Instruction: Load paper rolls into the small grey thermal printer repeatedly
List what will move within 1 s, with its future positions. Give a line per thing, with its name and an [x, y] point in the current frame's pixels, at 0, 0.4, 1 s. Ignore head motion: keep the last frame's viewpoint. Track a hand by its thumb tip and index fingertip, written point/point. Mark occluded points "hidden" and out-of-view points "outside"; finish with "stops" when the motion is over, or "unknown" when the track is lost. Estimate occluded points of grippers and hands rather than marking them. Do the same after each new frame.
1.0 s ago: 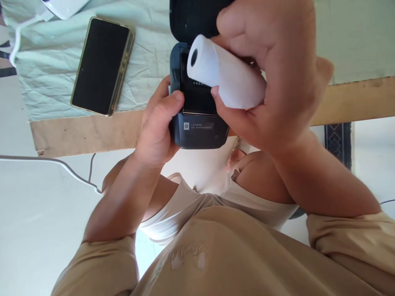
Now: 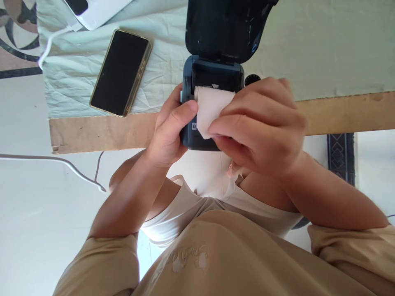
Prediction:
white paper roll: [214, 104] [216, 110] [215, 120]
left hand: [191, 94]/[202, 95] [203, 116]/[204, 85] [202, 124]/[201, 95]

